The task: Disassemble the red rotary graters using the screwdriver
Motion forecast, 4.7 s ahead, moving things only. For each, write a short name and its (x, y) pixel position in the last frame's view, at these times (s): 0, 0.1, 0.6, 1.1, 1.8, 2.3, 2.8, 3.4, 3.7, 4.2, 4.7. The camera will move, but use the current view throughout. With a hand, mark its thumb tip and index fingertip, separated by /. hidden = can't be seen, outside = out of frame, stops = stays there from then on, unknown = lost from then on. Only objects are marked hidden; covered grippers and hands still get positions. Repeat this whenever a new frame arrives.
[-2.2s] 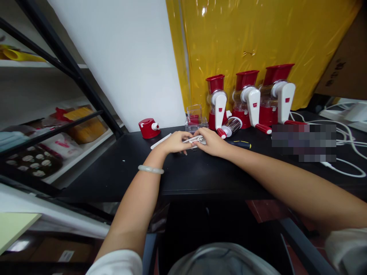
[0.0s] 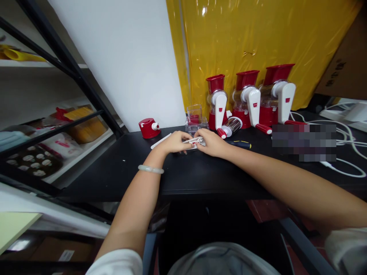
white crank handle with red grip: (193, 141) (193, 141) (193, 141) (193, 142) (193, 142) (162, 132) (163, 131) (163, 131) (162, 136) (159, 140) (157, 146)
left hand: (194, 148)/(195, 146) (194, 148)/(195, 146) (193, 147)/(194, 145) (193, 148)/(194, 143) (190, 146)/(189, 146) (165, 134)/(160, 134) (164, 135)/(161, 134) (164, 136)/(160, 134) (164, 140)/(160, 139) (160, 144)/(158, 144) (163, 137)/(158, 142)
right hand: (196, 144)/(195, 141) (196, 144)/(196, 141) (196, 144)/(195, 141) (196, 145)/(195, 141) (194, 152)/(192, 132) (216, 151)/(218, 147) (222, 155)/(214, 154) (218, 164)/(217, 166) (198, 151)/(196, 153) (168, 143)/(165, 140) (165, 144)/(167, 131)

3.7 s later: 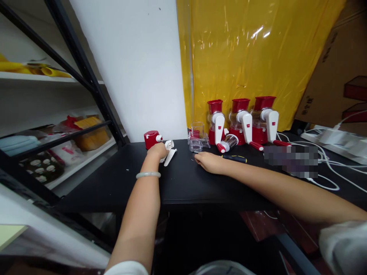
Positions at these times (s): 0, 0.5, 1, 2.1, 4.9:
white crank handle with red grip: (167, 147) (163, 151) (162, 157) stops
right hand: (201, 162)/(199, 165) (173, 155)/(170, 151) (170, 155)/(171, 143) unknown

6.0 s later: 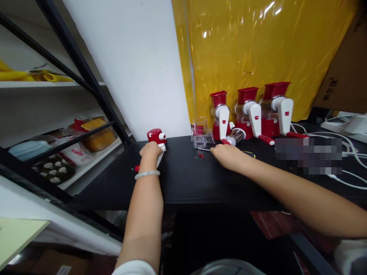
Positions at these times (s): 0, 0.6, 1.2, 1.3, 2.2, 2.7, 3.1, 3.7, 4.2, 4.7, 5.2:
clear plastic grater housing: (201, 134) (201, 134) (201, 134) (201, 134) (199, 133) (172, 119) (172, 122) (173, 125) stops
black and yellow screwdriver: (247, 154) (247, 154) (247, 154) (247, 154) (234, 152) (235, 152) (235, 108) (229, 127) stops
left hand: (162, 152)/(157, 149) (164, 153)/(160, 150) (167, 151)/(160, 148) (168, 150)/(160, 148) (198, 143)/(194, 128) (176, 121)/(171, 120) (162, 123)/(173, 122) (171, 127)/(174, 125) (172, 126)/(175, 125) (176, 126)/(175, 127) (176, 126)/(176, 130)
right hand: (218, 154)/(214, 156) (212, 157)/(207, 158) (210, 155)/(203, 154) (210, 155)/(203, 154) (239, 153)/(241, 150) (242, 157)/(245, 155) (243, 120)/(245, 114) (233, 132)/(235, 129) (232, 134)/(236, 130) (232, 131)/(234, 124) (235, 128)/(236, 123)

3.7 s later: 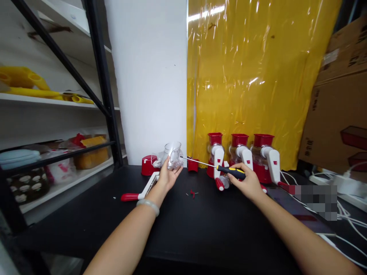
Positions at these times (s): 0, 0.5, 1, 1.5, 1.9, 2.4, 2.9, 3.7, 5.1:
left hand: (170, 157)/(173, 155) (171, 156)/(173, 156) (175, 157)/(174, 158) (175, 157)/(174, 160) (177, 159)/(173, 161) (177, 159)/(173, 161) (176, 159)/(174, 161) (179, 159)/(174, 162) (174, 158)/(175, 160)
right hand: (228, 173)/(231, 170) (228, 174)/(231, 172) (228, 172)/(230, 165) (230, 170)/(231, 164) (230, 167)/(230, 169) (228, 172)/(231, 164) (228, 169)/(229, 169) (236, 164)/(231, 168) (228, 168)/(228, 170)

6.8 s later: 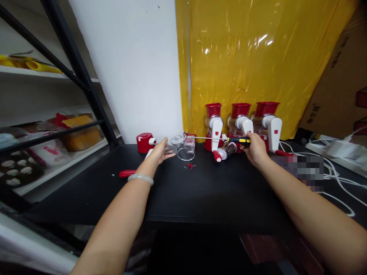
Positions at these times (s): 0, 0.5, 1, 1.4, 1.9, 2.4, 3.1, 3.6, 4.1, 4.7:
clear plastic grater housing: (182, 147) (185, 150) (186, 151) stops
left hand: (168, 137)/(169, 143) (170, 143)/(173, 149) (171, 146)/(168, 149) (178, 139)/(178, 135) (184, 142)/(182, 139) (184, 142)/(182, 139) stops
right hand: (245, 132)/(246, 137) (248, 129)/(249, 135) (248, 128)/(247, 135) (245, 129)/(246, 135) (245, 130)/(246, 135) (245, 132)/(251, 131) stops

